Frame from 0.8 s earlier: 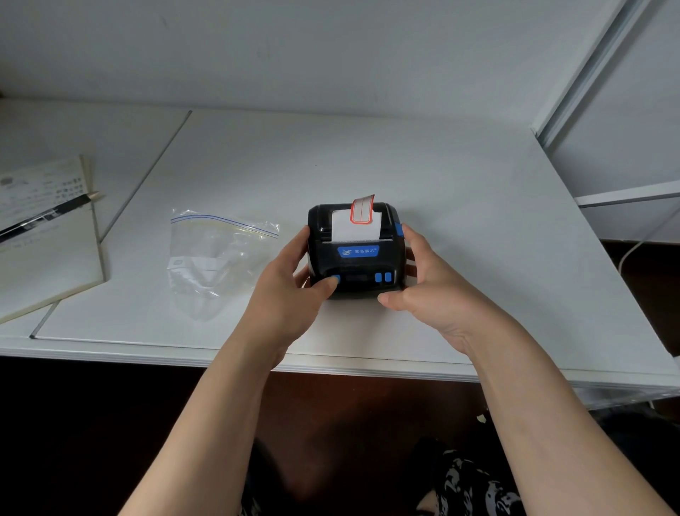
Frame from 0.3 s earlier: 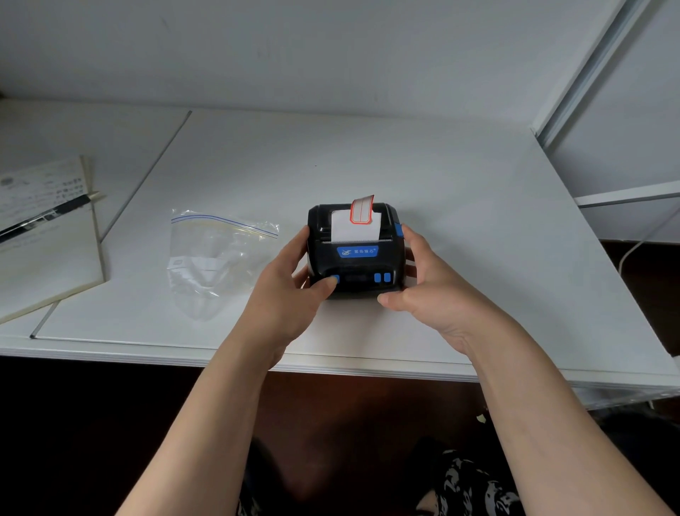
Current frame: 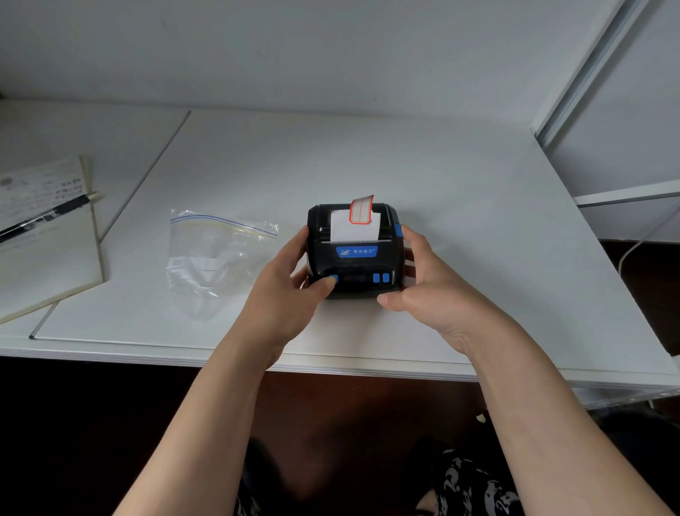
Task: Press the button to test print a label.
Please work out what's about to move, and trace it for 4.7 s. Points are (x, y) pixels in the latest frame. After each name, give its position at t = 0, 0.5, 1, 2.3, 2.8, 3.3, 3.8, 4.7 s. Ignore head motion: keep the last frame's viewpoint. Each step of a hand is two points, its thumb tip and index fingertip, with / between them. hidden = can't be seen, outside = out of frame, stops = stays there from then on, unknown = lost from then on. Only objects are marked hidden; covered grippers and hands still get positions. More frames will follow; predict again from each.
left hand: (330, 280)/(319, 219) (335, 295)/(315, 222) stops
right hand: (380, 297)/(388, 223) (381, 293)/(389, 222) (379, 291)/(389, 224) (378, 290)/(388, 225) (390, 279)/(389, 224) (385, 277)/(385, 224) (384, 271)/(392, 221) (372, 285)/(389, 222)

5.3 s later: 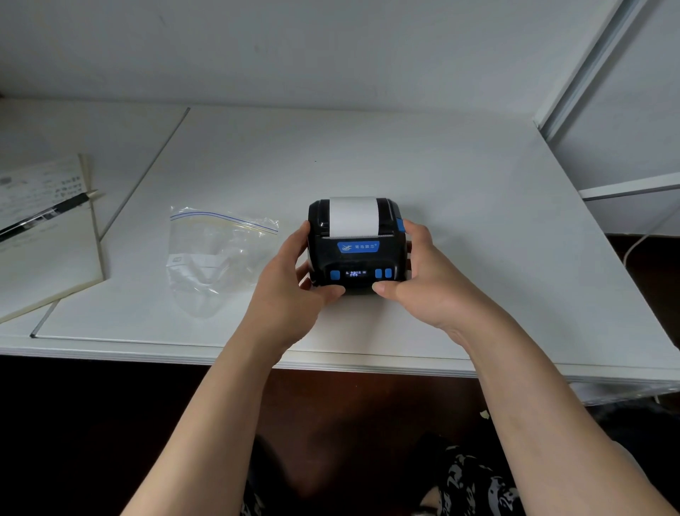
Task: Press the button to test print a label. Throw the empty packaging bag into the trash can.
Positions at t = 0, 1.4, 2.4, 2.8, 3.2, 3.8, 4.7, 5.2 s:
clear plastic zip bag: (215, 257) (215, 257) (215, 257) (215, 257) (215, 257) (215, 257) (181, 296) hidden
left hand: (338, 287)/(317, 216) (337, 289)/(316, 218) (338, 290)/(316, 219) (338, 289)/(318, 217) (338, 290)/(318, 217) (214, 245)/(229, 219) (181, 284)/(193, 272) (404, 387)/(411, 389)
right hand: (374, 281)/(392, 217) (375, 281)/(395, 217) (374, 282)/(394, 217) (374, 281)/(394, 217) (374, 283)/(393, 218) (394, 204)/(375, 172) (269, 300)/(248, 274) (469, 404)/(480, 388)

